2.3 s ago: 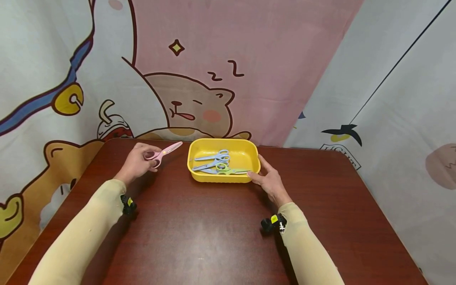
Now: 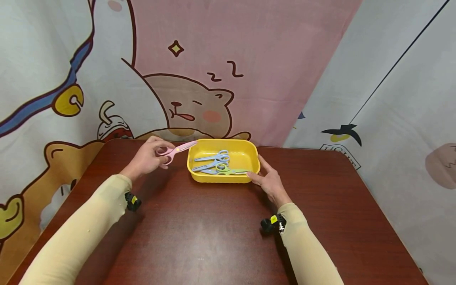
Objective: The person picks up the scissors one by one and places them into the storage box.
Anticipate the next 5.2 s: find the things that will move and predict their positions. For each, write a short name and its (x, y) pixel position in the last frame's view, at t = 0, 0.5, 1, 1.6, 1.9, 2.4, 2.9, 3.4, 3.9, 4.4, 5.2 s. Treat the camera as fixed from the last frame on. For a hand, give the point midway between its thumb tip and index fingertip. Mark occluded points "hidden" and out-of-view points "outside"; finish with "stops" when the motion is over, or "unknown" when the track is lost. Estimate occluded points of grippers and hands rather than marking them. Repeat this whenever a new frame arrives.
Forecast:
pink scissors: (177, 150) (181, 149) (183, 148) (186, 145) (188, 145) (192, 143) (200, 143) (206, 142) (213, 144) (219, 145) (226, 147)
left hand: (176, 155) (178, 154) (180, 153) (183, 150) (184, 149) (190, 148) (197, 147) (204, 147) (210, 147) (216, 147) (223, 149)

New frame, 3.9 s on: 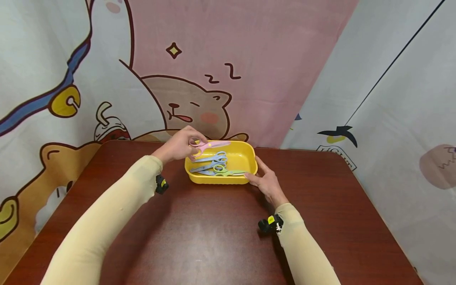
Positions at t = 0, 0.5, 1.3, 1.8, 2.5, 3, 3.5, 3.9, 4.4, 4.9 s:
pink scissors: (210, 145) (217, 146) (223, 148) (225, 149) (227, 151) (226, 151) (227, 153) (227, 155) (228, 158) (230, 162)
left hand: (207, 148) (214, 148) (220, 150) (223, 150) (224, 153) (224, 152) (224, 154) (225, 155) (226, 157) (229, 158)

